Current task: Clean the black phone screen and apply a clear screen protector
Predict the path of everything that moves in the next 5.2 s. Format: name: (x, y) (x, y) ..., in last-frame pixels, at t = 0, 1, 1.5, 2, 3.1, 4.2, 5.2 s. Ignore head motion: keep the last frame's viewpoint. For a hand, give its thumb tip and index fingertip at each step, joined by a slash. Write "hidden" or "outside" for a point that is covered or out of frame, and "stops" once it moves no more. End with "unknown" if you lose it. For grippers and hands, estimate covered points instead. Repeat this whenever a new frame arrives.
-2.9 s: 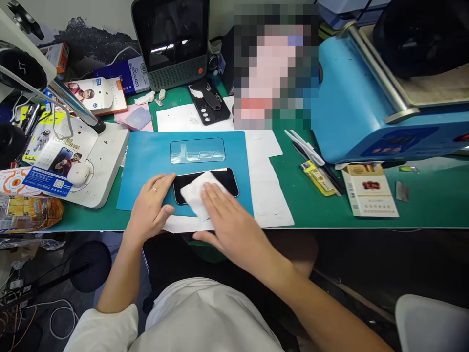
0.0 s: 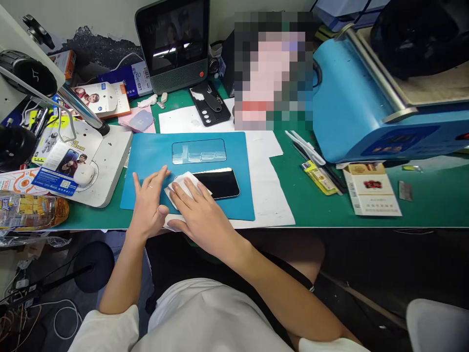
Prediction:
white cleaning wipe: (185, 189) (227, 177) (232, 179) (188, 176) (228, 182) (232, 177) (232, 177)
left hand: (167, 212)/(169, 164) (172, 209)/(176, 169) (173, 206)/(178, 171) (150, 212)/(168, 167) (189, 201)/(183, 171) (189, 200)/(182, 170) (188, 201)/(177, 163)
right hand: (167, 221)/(169, 191) (206, 207)/(218, 174) (207, 218)/(219, 175) (155, 222)/(170, 177) (205, 217)/(218, 177) (211, 217)/(223, 173) (217, 212)/(224, 173)

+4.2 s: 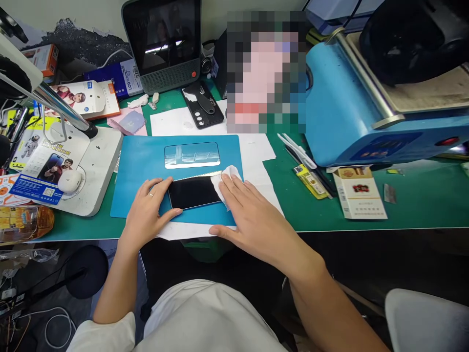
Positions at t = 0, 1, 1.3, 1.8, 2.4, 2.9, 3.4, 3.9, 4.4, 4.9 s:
white cleaning wipe: (226, 184) (224, 183) (192, 182) (204, 199) (185, 182) (222, 189) (186, 195) (188, 183) (218, 180) (207, 192)
left hand: (182, 208)/(174, 176) (181, 209)/(169, 170) (159, 222)/(157, 169) (158, 225)/(162, 172) stops
right hand: (205, 225)/(216, 179) (211, 220)/(218, 178) (168, 232)/(179, 182) (189, 254)/(193, 203) (158, 234)/(171, 182) (205, 235)/(211, 187) (166, 248)/(171, 196) (156, 233)/(172, 183) (188, 220)/(204, 176) (187, 246)/(191, 195)

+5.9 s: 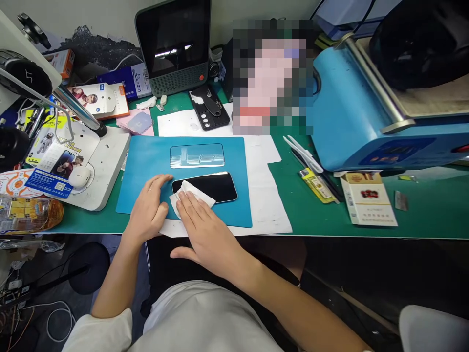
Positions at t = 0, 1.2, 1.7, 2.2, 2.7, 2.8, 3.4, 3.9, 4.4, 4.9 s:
white cleaning wipe: (190, 198) (221, 181) (226, 183) (252, 175) (252, 186) stops
clear black-edged screen protector: (197, 155) (197, 155) (197, 155) (197, 155) (193, 157) (194, 155) (197, 152) (198, 162) (201, 166) (200, 171)
left hand: (160, 203)/(172, 176) (181, 207)/(176, 180) (180, 205)/(175, 179) (176, 179)/(177, 149) (176, 170)/(178, 142) (178, 167)/(178, 138) (179, 168)/(186, 138) (173, 152)/(192, 146) (180, 168)/(195, 154) (187, 191)/(194, 153)
right hand: (164, 252)/(172, 197) (196, 223)/(204, 180) (204, 219)/(213, 177) (249, 188)/(240, 166) (213, 156)/(208, 132) (217, 156)/(211, 133) (222, 142)/(221, 151) (224, 157)/(215, 158) (225, 159)/(215, 161) (229, 182)/(216, 153)

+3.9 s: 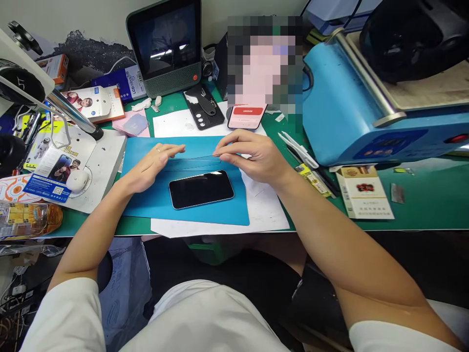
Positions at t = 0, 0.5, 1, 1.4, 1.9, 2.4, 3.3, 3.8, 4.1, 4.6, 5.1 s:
clear black-edged screen protector: (193, 163) (197, 167) (196, 172) (203, 186) (200, 188) stops
left hand: (169, 155)/(188, 148) (176, 170)/(192, 155) (184, 192)/(190, 154) (192, 204)/(204, 168) (180, 216)/(172, 178) (180, 210)/(174, 180) (180, 210)/(174, 184) stops
right hand: (219, 158)/(211, 159) (219, 160)/(210, 162) (225, 182)/(211, 154) (224, 201)/(210, 167) (224, 199)/(211, 172) stops

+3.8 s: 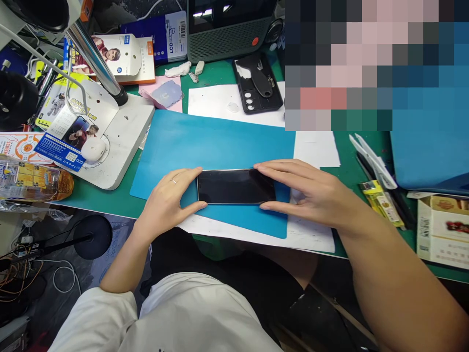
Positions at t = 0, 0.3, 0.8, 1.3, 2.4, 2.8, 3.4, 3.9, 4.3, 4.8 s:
white cleaning wipe: (297, 196) (297, 196) (297, 196) (297, 196) (297, 196) (297, 196) (307, 169) (289, 179) (257, 190) (315, 171)
left hand: (206, 201)/(207, 169) (206, 201)/(207, 170) (206, 201)/(207, 172) (206, 201)/(207, 172) (206, 201)/(207, 172) (209, 206)/(202, 160) (206, 195)/(205, 157) (235, 199)/(243, 161) (246, 189)/(242, 193) (196, 180)/(196, 157)
right hand: (261, 202)/(256, 166) (261, 201)/(254, 167) (261, 202)/(253, 167) (261, 201)/(254, 167) (260, 201)/(252, 167) (323, 193)/(322, 133) (299, 173)/(305, 160) (295, 180)/(277, 184) (258, 203)/(243, 186) (295, 178)/(282, 183)

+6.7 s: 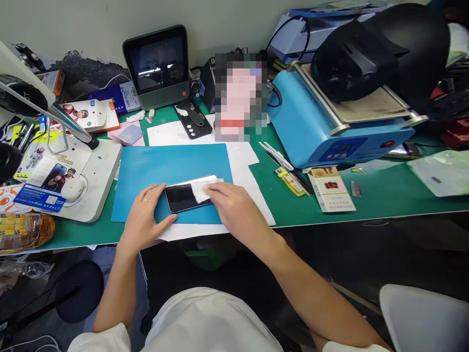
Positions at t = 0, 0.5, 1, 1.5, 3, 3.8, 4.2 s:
white cleaning wipe: (205, 189) (178, 194) (186, 189) (192, 186) (191, 188) (179, 183) (174, 195)
left hand: (174, 212)/(168, 184) (173, 212)/(166, 185) (173, 212)/(166, 186) (177, 212)/(167, 186) (178, 213)/(167, 181) (177, 212)/(168, 181) (182, 222)/(169, 185)
right hand: (215, 198)/(198, 194) (191, 201)/(176, 199) (183, 203)/(180, 193) (189, 204)/(187, 193) (183, 209)/(184, 190) (172, 208)/(169, 188) (174, 237)/(166, 205)

